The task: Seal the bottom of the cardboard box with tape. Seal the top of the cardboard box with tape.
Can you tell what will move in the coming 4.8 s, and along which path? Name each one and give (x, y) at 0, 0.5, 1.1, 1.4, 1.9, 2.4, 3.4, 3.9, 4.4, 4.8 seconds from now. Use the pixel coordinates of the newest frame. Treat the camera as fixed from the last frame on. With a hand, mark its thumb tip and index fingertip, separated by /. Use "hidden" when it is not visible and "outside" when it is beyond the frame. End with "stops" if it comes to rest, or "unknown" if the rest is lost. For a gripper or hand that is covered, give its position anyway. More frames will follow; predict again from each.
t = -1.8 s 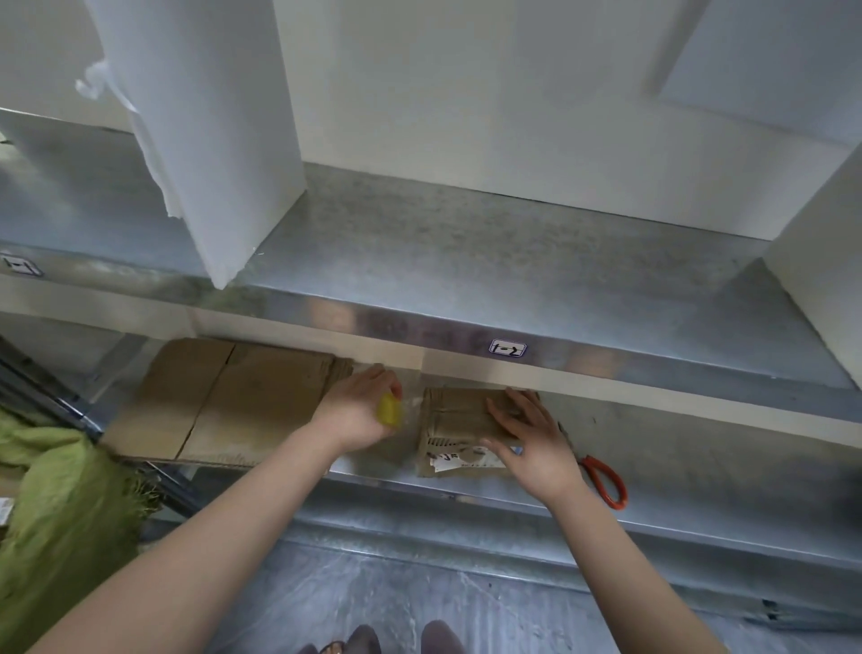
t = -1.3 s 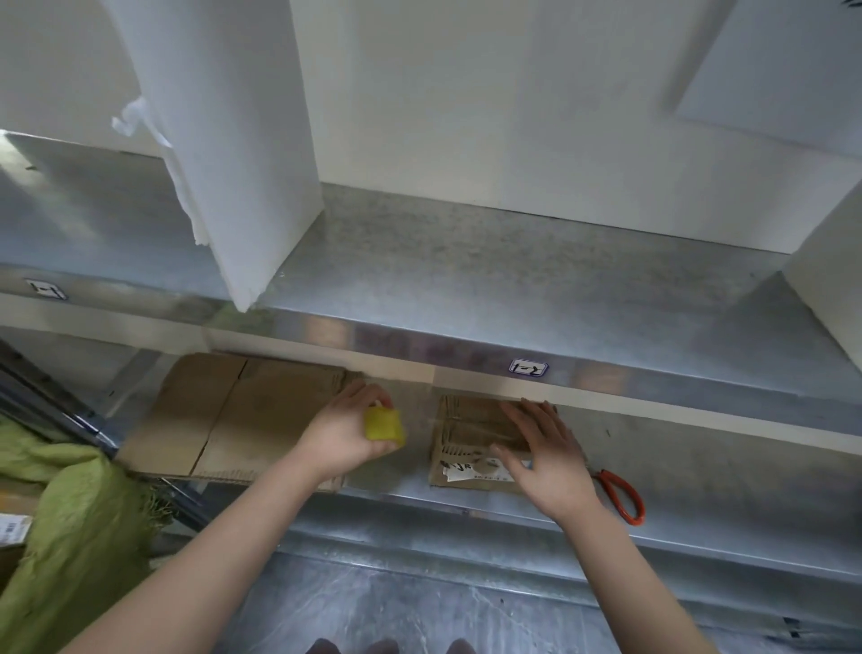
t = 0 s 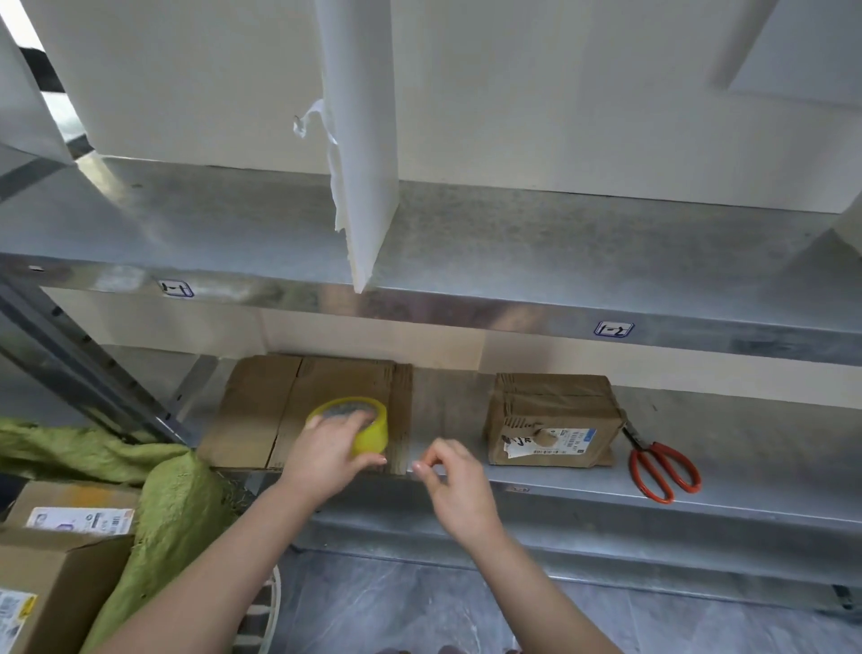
yellow tape roll: (350, 425) (368, 415) stops
left hand: (393, 459)/(377, 412) (400, 448)/(392, 419) (400, 453)/(401, 410) (423, 440)/(420, 405) (566, 424)/(543, 387) (531, 415)/(519, 388) (556, 443)/(517, 396) (564, 472)/(547, 414) (545, 446)/(528, 404) (409, 474)/(404, 437)
right hand: (415, 463)/(425, 471) (432, 433)/(439, 442) (430, 440)/(440, 440) (442, 452)/(438, 433) (614, 427)/(609, 397) (611, 412)/(605, 390) (581, 399)/(561, 379) (572, 470)/(576, 405) (592, 436)/(585, 403) (459, 472)/(442, 438)

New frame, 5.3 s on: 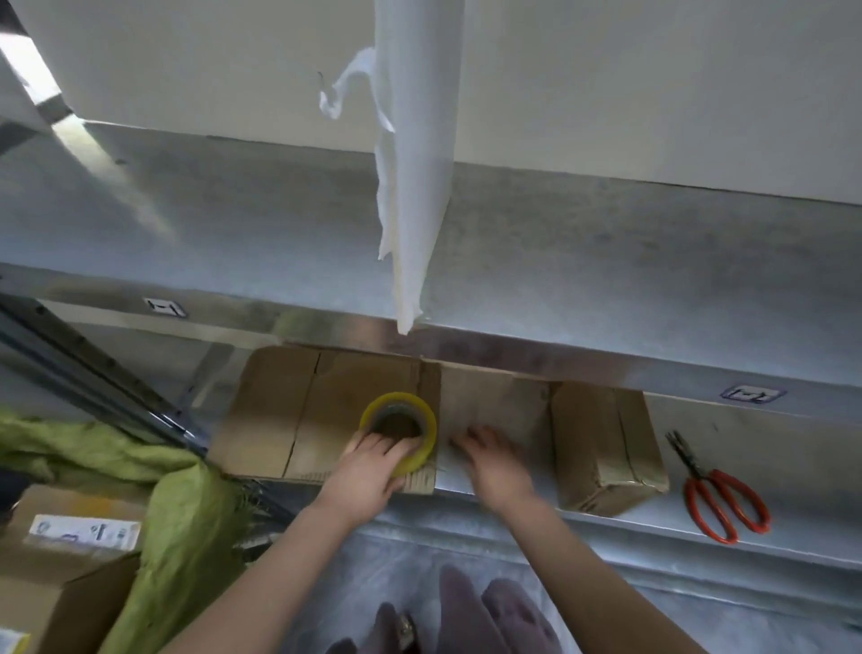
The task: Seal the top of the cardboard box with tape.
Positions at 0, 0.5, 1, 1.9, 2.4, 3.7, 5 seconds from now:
yellow tape roll: (397, 429) (397, 427) (396, 427) (520, 485) (553, 503) (564, 502) (530, 497)
left hand: (401, 480)/(419, 440) (397, 468)/(417, 430) (400, 466)/(417, 425) (551, 525)/(542, 465) (603, 539)/(580, 475) (592, 500)/(631, 468) (566, 520)/(545, 460)
right hand: (466, 459)/(454, 437) (452, 441)/(444, 442) (455, 458)/(451, 452) (640, 486)/(651, 503) (712, 485)/(724, 497) (664, 492)/(664, 460) (692, 489)/(676, 445)

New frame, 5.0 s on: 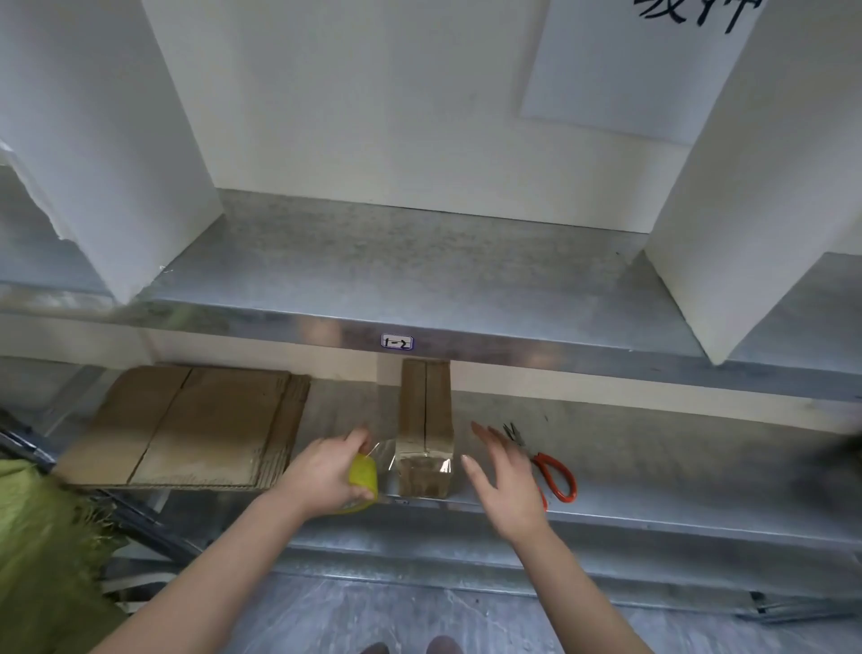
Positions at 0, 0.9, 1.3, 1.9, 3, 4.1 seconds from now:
yellow tape roll: (357, 481) (356, 490) (347, 485) (340, 478) (347, 479) (369, 483)
red-handled scissors: (544, 468) (534, 461) (468, 548) (368, 547) (400, 555) (519, 474)
left hand: (376, 495)/(364, 445) (379, 499)/(360, 451) (371, 495)/(356, 446) (364, 492)/(365, 435) (369, 492)/(374, 433) (394, 492)/(374, 445)
right hand: (467, 454)/(473, 424) (549, 490)/(557, 469) (448, 568)/(465, 542) (339, 543)/(352, 554) (371, 563)/(404, 544) (488, 489)/(484, 459)

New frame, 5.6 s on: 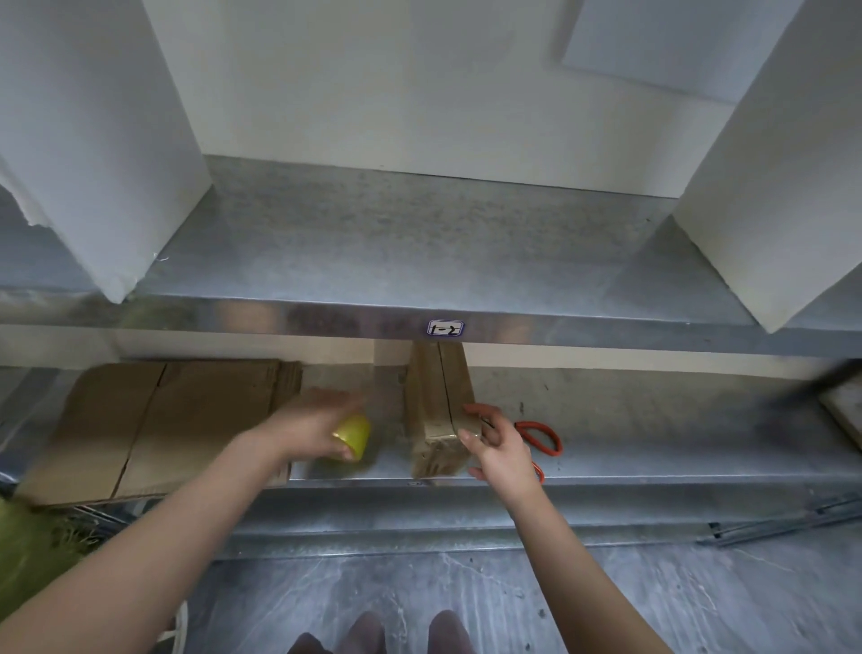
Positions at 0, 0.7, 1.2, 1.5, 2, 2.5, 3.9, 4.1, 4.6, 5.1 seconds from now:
yellow tape roll: (350, 437) (342, 445) (310, 455) (279, 485) (272, 421) (261, 421) (270, 428) stops
left hand: (353, 454)/(367, 409) (364, 460)/(342, 407) (333, 484)/(313, 426) (288, 499)/(300, 430) (270, 469)/(281, 400) (287, 479)/(288, 427) (440, 470)/(424, 428) (444, 463)/(414, 420) (438, 444)/(428, 414) (407, 455)/(435, 410)
right hand: (458, 429)/(463, 408) (407, 454)/(410, 418) (317, 450)/(322, 451) (318, 453)/(319, 459) (318, 428)/(323, 437) (343, 438)/(347, 447) (482, 455)/(475, 424) (477, 457)/(472, 416) (458, 445)/(465, 412) (490, 454)/(464, 407)

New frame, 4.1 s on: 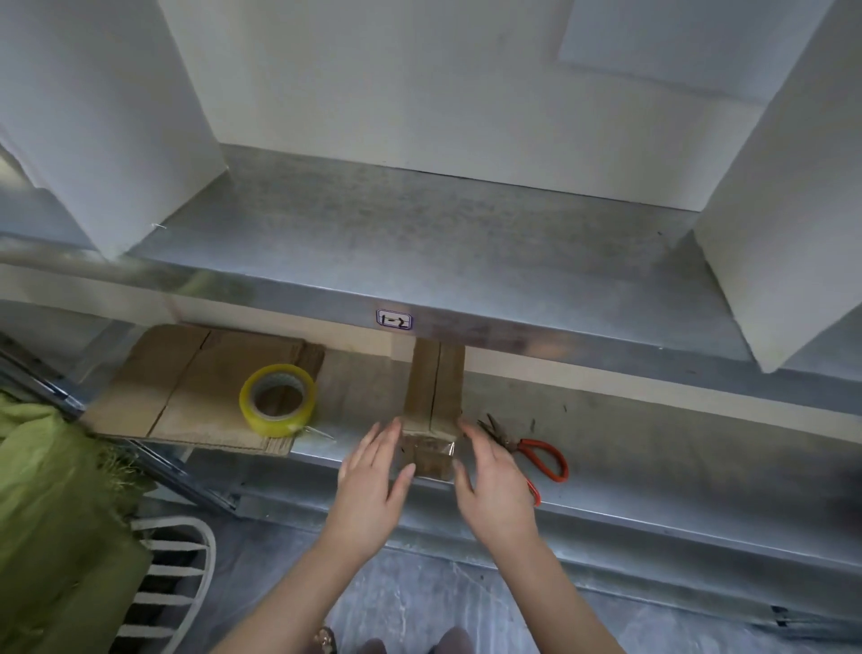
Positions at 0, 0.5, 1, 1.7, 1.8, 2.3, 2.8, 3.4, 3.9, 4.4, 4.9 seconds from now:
left hand: (416, 460)/(399, 414) (418, 441)/(414, 410) (387, 446)/(422, 407) (425, 437)/(424, 403) (427, 438)/(426, 405) (424, 423)/(399, 363) (392, 404)/(381, 384) (406, 451)/(382, 394) (403, 445)/(407, 414) (339, 446)/(347, 417) (274, 445)/(287, 410)
right hand: (457, 462)/(459, 421) (439, 446)/(453, 415) (474, 463)/(454, 410) (440, 444)/(457, 422) (440, 440)/(460, 418) (452, 448)/(475, 413) (477, 429)/(496, 408) (440, 436)/(473, 411) (442, 452)/(455, 413) (397, 452)/(401, 415) (329, 435)/(334, 407)

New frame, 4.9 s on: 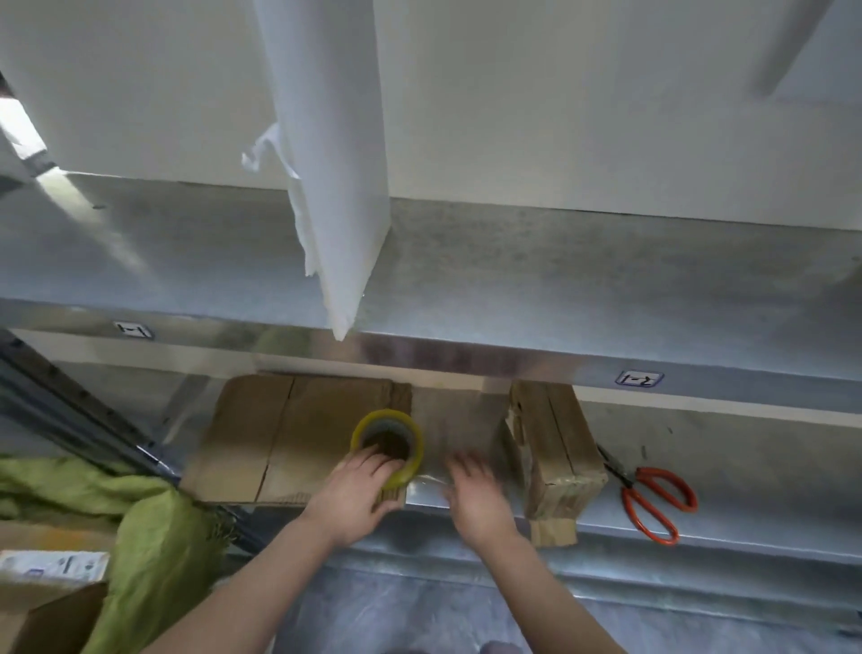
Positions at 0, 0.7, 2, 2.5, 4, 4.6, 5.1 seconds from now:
yellow tape roll: (387, 445) (403, 471) (504, 502) (495, 505) (486, 491) (513, 511) (516, 517)
left hand: (400, 501)/(401, 459) (403, 474)/(416, 446) (530, 519)/(500, 469) (525, 501)/(502, 463) (510, 506)/(493, 464) (534, 522)/(507, 480) (534, 524)/(505, 484)
right hand: (449, 483)/(446, 452) (475, 481)/(473, 471) (644, 476)/(653, 483) (616, 475)/(624, 485) (575, 482)/(576, 441) (643, 505)/(626, 469) (674, 555)/(669, 515)

